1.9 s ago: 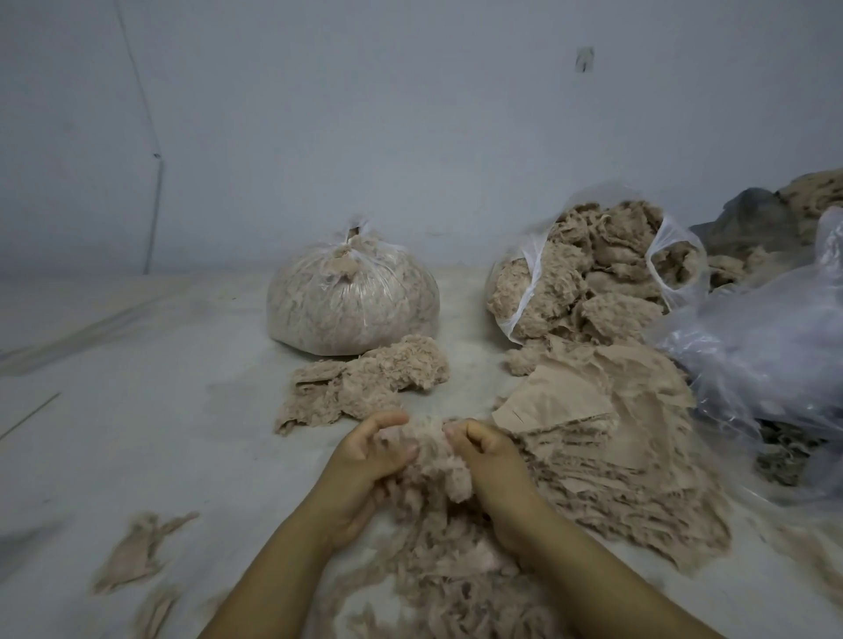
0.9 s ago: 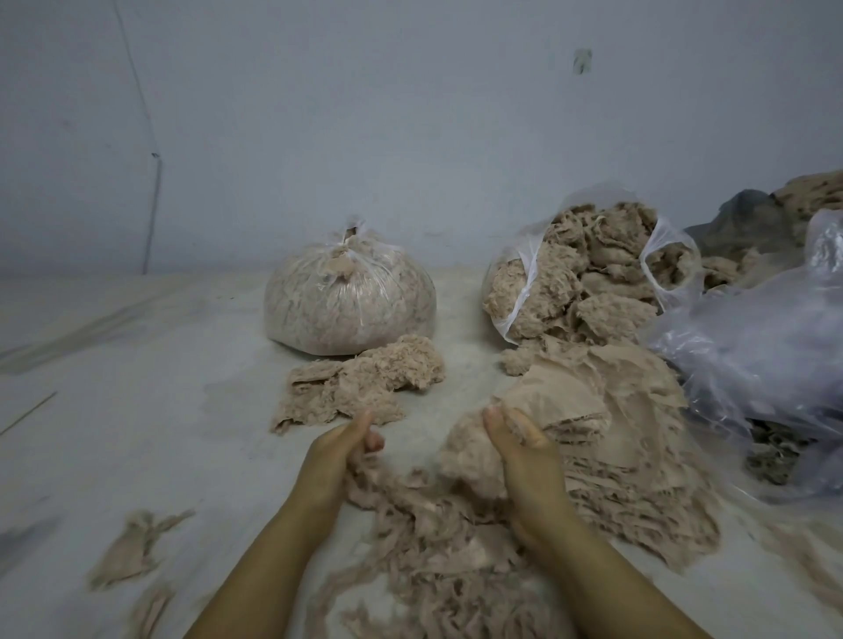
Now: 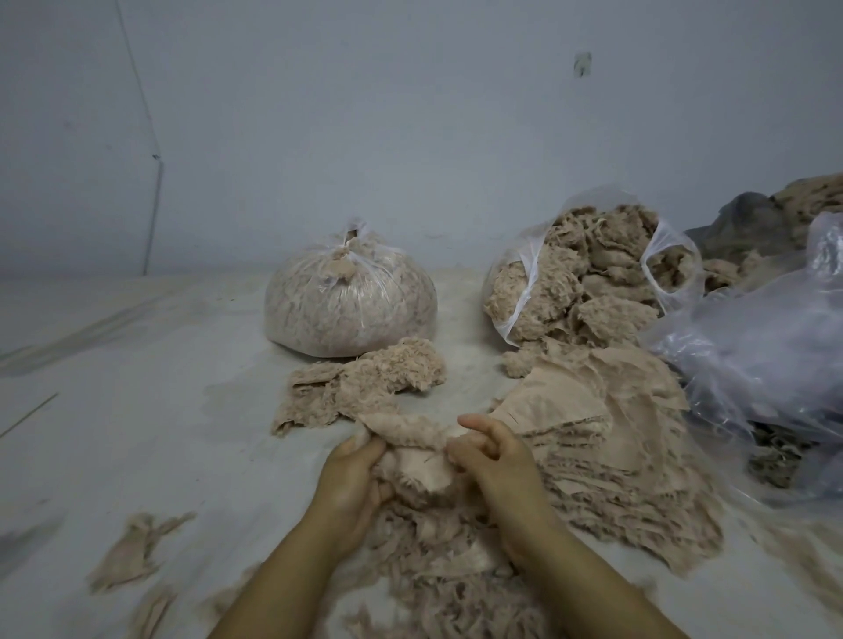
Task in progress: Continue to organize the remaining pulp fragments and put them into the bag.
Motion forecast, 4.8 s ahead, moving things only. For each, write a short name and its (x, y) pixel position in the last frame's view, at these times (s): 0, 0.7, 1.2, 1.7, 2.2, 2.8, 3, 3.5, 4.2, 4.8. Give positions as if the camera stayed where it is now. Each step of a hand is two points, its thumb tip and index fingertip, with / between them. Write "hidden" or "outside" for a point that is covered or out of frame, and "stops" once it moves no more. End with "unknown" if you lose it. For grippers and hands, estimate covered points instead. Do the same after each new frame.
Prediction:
beige pulp sheet: (415, 455) (451, 483) (437, 510) (432, 508) (435, 507) (536, 405) stops
bunch of stringy pulp shreds: (448, 580) (448, 580) (448, 580) (448, 580) (448, 580) (444, 616) (442, 612) (443, 578) (462, 598) (441, 606)
left hand: (390, 430)/(410, 426) (428, 457)/(429, 450) (423, 442)/(411, 418) (382, 415)/(390, 449) (348, 419)/(352, 440) (350, 438)/(354, 441) (389, 465)/(383, 438) (356, 439)/(353, 418) (451, 521)/(450, 467) (355, 443)/(369, 434)
right hand: (445, 439)/(450, 421) (463, 425)/(454, 452) (431, 446)/(435, 473) (429, 455)/(446, 487) (432, 453)/(448, 484) (425, 537)/(439, 519) (435, 506)/(479, 523) (450, 472)/(461, 468) (452, 451)/(446, 415) (494, 471)/(465, 457)

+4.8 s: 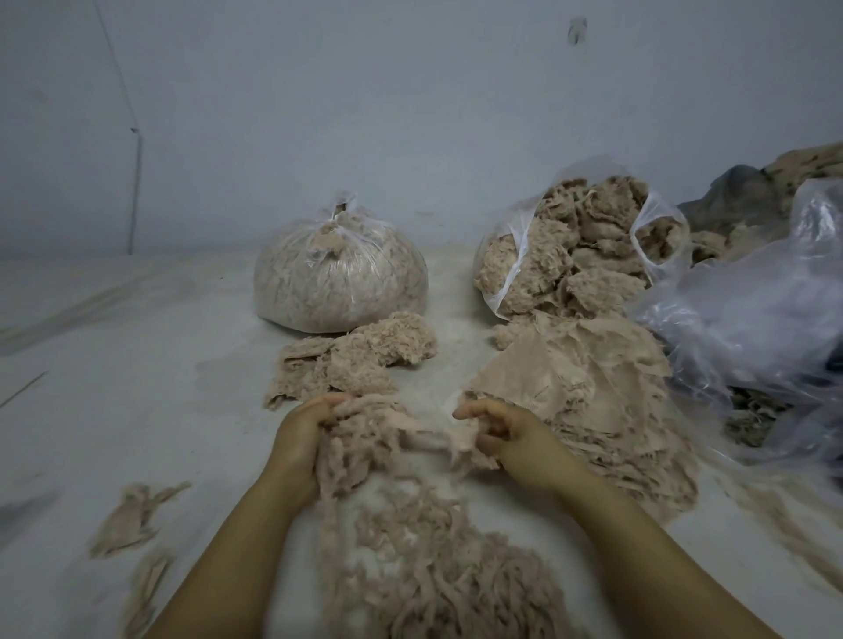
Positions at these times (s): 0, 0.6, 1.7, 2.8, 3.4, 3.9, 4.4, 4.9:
beige pulp sheet: hidden hidden (410, 436) (427, 430) (429, 430) (571, 348) (544, 362) (544, 362)
beige pulp sheet: hidden hidden hidden hidden hidden (416, 433) (421, 414) (430, 423)
bunch of stringy pulp shreds: (428, 553) (407, 516) stops
left hand: (346, 412)/(360, 402) (358, 396)/(356, 361) (409, 379)/(407, 406) (412, 379)/(412, 411) (415, 379)/(402, 412) (420, 400)/(399, 418) (418, 396)/(429, 393) (426, 385)/(440, 409)
right hand: (482, 436)/(454, 423) (401, 414)/(400, 423) (415, 409)/(430, 407) (457, 378)/(442, 404) (454, 369)/(458, 396) (484, 341)/(496, 327) (428, 401)/(440, 406) (404, 428)/(422, 416)

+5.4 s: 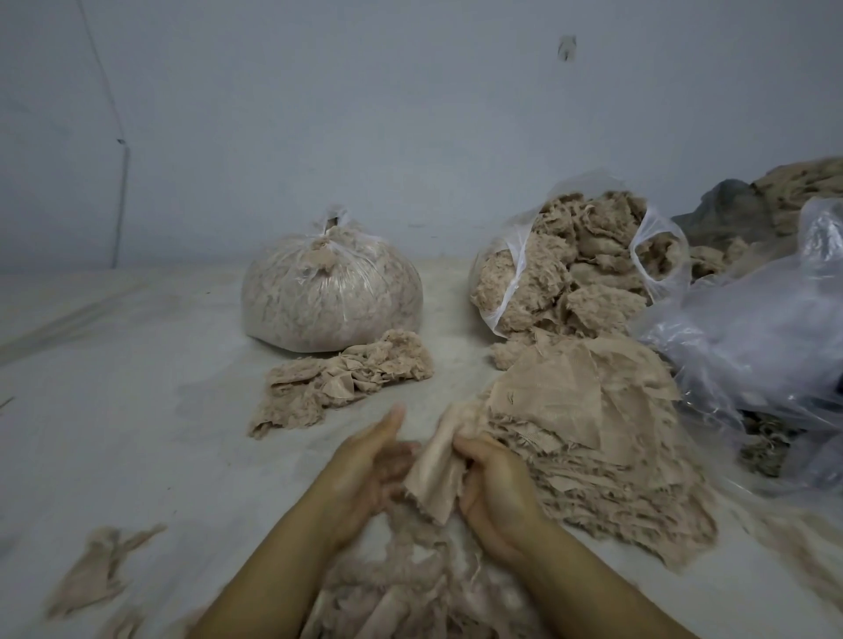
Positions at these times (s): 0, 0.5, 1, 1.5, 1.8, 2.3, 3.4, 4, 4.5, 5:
beige pulp sheet: (441, 464) (438, 465) (422, 453) (431, 444) (538, 361) (572, 383) stops
beige pulp sheet: hidden hidden hidden hidden hidden hidden (413, 471) (403, 468) (400, 482) (387, 460)
crumpled clump of pulp fragments: (342, 378) (342, 378) (342, 378) (342, 378) (342, 378) (349, 366) (359, 373) stops
bunch of stringy pulp shreds: (411, 593) (411, 593) (411, 593) (411, 593) (432, 591) (390, 577) stops
left hand: (407, 415)/(417, 428) (427, 426)/(433, 445) (389, 414)/(400, 434) (394, 405)/(391, 436) (422, 587)/(434, 573) (343, 396)/(318, 376) (417, 426)/(392, 374) (414, 419)/(430, 426) (435, 442)/(408, 411) (377, 404)/(402, 404)
right hand: (449, 443)/(439, 445) (461, 411)/(443, 424) (529, 325)/(519, 348) (434, 395)/(447, 405) (521, 348)/(535, 321) (388, 385)/(402, 339) (437, 432)/(448, 444) (413, 421)/(393, 422) (408, 437)/(410, 433) (399, 429)/(413, 418)

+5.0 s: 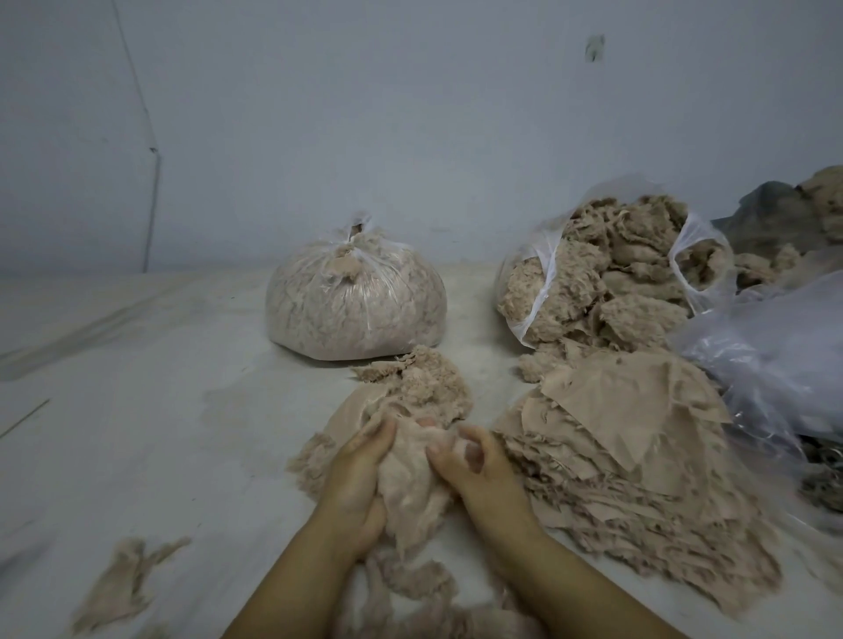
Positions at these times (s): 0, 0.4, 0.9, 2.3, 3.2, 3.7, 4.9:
beige pulp sheet: (415, 481) (449, 469) (466, 492) (597, 396) stops
beige pulp sheet: hidden hidden hidden (392, 471) (430, 458) (422, 484) (434, 495)
left hand: (404, 420)/(430, 420) (387, 403)/(411, 427) (426, 429)/(440, 431) (381, 427)/(371, 457) (425, 475)/(431, 471) (419, 488)/(434, 474) (424, 445)/(434, 437)
right hand: (427, 447)/(440, 434) (463, 418)/(454, 424) (439, 433)/(426, 449) (414, 485)/(416, 440) (428, 454)/(429, 457) (394, 487)/(434, 421) (441, 446)/(438, 475)

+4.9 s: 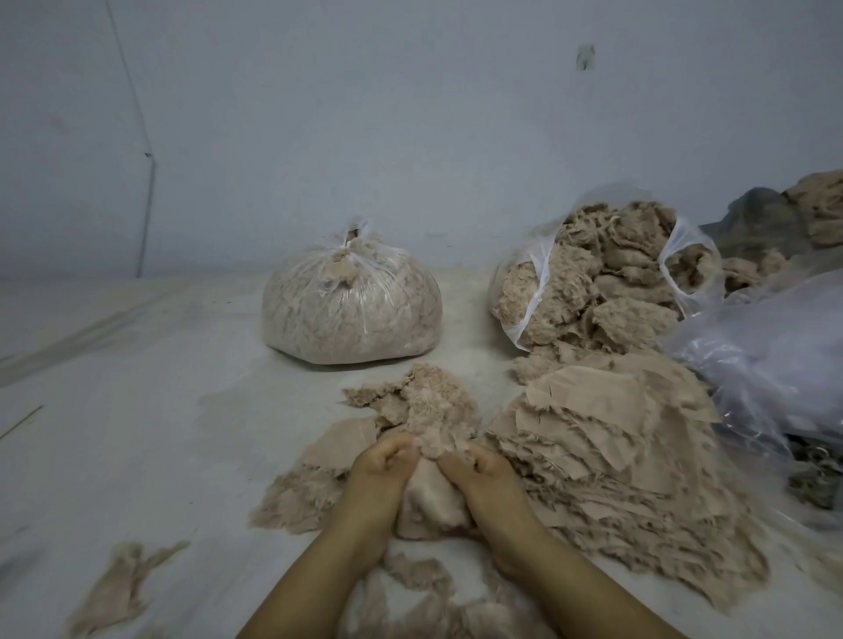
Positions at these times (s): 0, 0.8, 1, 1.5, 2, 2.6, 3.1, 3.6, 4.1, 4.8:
beige pulp sheet: (431, 495) (426, 499) (426, 489) (393, 474) (390, 471) (396, 479) (434, 470) (562, 382) (577, 393) (577, 393)
beige pulp sheet: hidden hidden hidden hidden hidden hidden hidden hidden (383, 464) (407, 452)
left hand: (420, 446)/(431, 438) (415, 431)/(435, 449) (402, 422)/(420, 441) (376, 416)/(393, 431) (383, 414)/(400, 424) (400, 422)/(417, 442) (383, 409)/(392, 448) (401, 455)/(385, 451) (372, 419)/(370, 406) (409, 429)/(403, 443)
right hand: (437, 447)/(434, 475) (437, 432)/(425, 464) (458, 424)/(454, 470) (478, 407)/(461, 453) (437, 456)/(447, 471) (433, 439)/(422, 462) (474, 415)/(468, 439) (590, 351)/(603, 331) (400, 462)/(411, 447) (424, 456)/(430, 452)

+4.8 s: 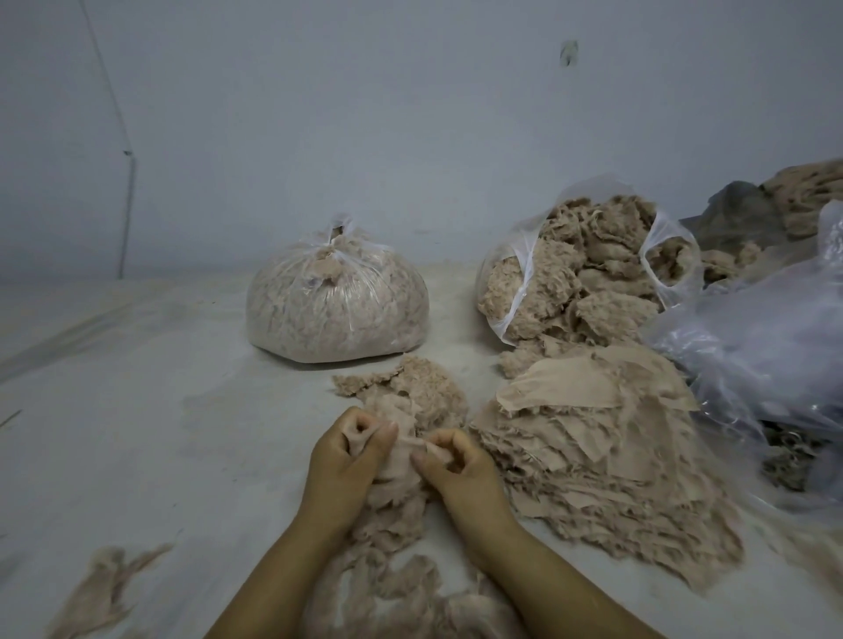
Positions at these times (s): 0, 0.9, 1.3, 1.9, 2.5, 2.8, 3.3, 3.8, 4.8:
beige pulp sheet: (393, 448) (402, 465) (414, 472) (420, 492) (410, 467) (376, 470) (539, 371) (563, 382) (563, 382)
beige pulp sheet: hidden hidden hidden hidden hidden hidden (385, 445) (397, 444) (405, 464)
left hand: (393, 425)/(388, 439) (384, 419)/(390, 422) (395, 435)/(397, 418) (399, 423)/(405, 442) (369, 405)/(375, 426) (360, 402)/(374, 417) (358, 421)/(351, 421) (371, 422)/(370, 426) (412, 435)/(420, 450)
right hand: (409, 451)/(415, 448) (417, 435)/(399, 449) (417, 440)/(405, 442) (425, 427)/(419, 451) (473, 403)/(462, 425) (428, 416)/(387, 464) (557, 330)/(556, 353) (411, 454)/(415, 475) (418, 462)/(389, 445)

